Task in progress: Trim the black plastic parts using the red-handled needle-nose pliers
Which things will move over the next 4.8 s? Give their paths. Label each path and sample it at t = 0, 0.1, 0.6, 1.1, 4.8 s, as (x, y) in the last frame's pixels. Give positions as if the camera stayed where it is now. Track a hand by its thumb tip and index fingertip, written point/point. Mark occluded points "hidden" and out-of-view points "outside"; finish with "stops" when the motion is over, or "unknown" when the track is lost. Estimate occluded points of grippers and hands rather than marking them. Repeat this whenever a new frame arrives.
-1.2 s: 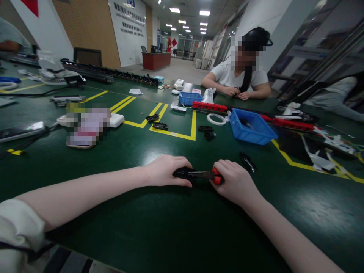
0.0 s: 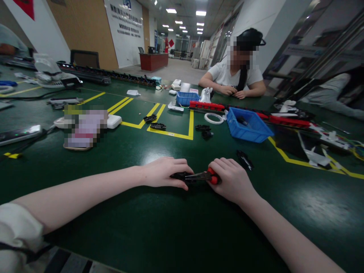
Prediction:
red-handled needle-nose pliers: (208, 176) (208, 177) (209, 176) (210, 175) (219, 167)
left hand: (188, 190)/(192, 177) (187, 191)/(193, 177) (188, 188)/(199, 163) (187, 180)/(196, 162) (182, 180)/(190, 176)

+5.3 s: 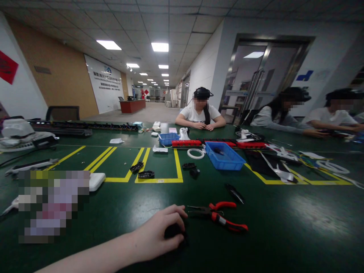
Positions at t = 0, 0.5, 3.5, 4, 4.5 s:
red-handled needle-nose pliers: (213, 214) (213, 214) hidden hidden (203, 223)
black plastic part: (173, 231) (171, 230) hidden (170, 218) (167, 219)

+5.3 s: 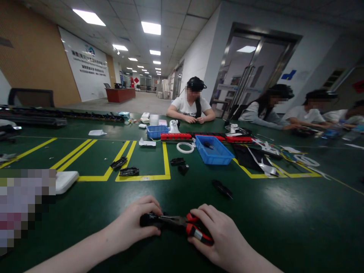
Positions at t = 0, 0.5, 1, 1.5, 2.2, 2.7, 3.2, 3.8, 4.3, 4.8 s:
red-handled needle-nose pliers: (188, 224) (191, 223) (190, 222) (189, 222) (189, 223) (189, 225) (189, 226) (188, 226) (189, 222) (192, 217)
black plastic part: (150, 220) (157, 221) (155, 223) (155, 223) (154, 224) (154, 225) (153, 226) (152, 226) (154, 221) (159, 220)
left hand: (158, 229)/(164, 219) (160, 228)/(166, 214) (161, 228)/(166, 217) (161, 229)/(165, 215) (161, 232)/(166, 217) (160, 233)/(166, 216) (160, 233)/(165, 219) (160, 234)/(164, 219) (161, 226)/(166, 213) (153, 218)/(167, 218)
right hand: (194, 237)/(190, 213) (196, 235)/(194, 214) (194, 233)/(193, 212) (194, 230)/(193, 211) (194, 233)/(192, 211) (194, 235)/(191, 217) (193, 236)/(191, 212) (192, 235)/(192, 214) (192, 232)/(191, 216) (196, 226)/(194, 204)

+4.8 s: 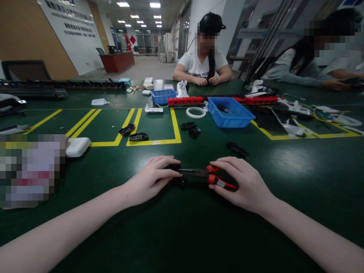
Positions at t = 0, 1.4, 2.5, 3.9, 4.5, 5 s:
red-handled needle-nose pliers: (208, 175) (203, 181) (202, 184) (202, 189) (206, 183) (208, 178)
black plastic part: (175, 177) (166, 181) (168, 182) (168, 186) stops
left hand: (168, 176)/(182, 176) (176, 190)/(177, 182) (176, 191)/(183, 166) (177, 201)/(177, 179) (177, 194)/(174, 181) (176, 191)/(172, 184)
right hand: (212, 183)/(211, 164) (208, 189)/(205, 169) (206, 192)/(206, 175) (206, 196)/(203, 180) (210, 191)/(208, 175) (210, 187)/(208, 171)

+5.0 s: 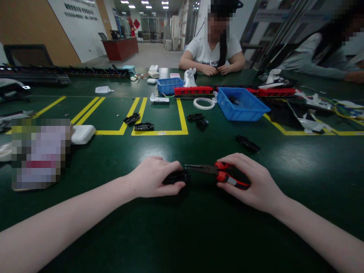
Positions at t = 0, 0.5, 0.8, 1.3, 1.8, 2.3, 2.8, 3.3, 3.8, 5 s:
left hand: (183, 183)/(178, 175) (183, 185)/(179, 176) (186, 186)/(175, 174) (186, 182)/(176, 172) (186, 183)/(175, 176) (187, 184)/(174, 176) (186, 184)/(176, 175) (186, 184)/(176, 177) (184, 184)/(191, 170) (186, 191)/(194, 158)

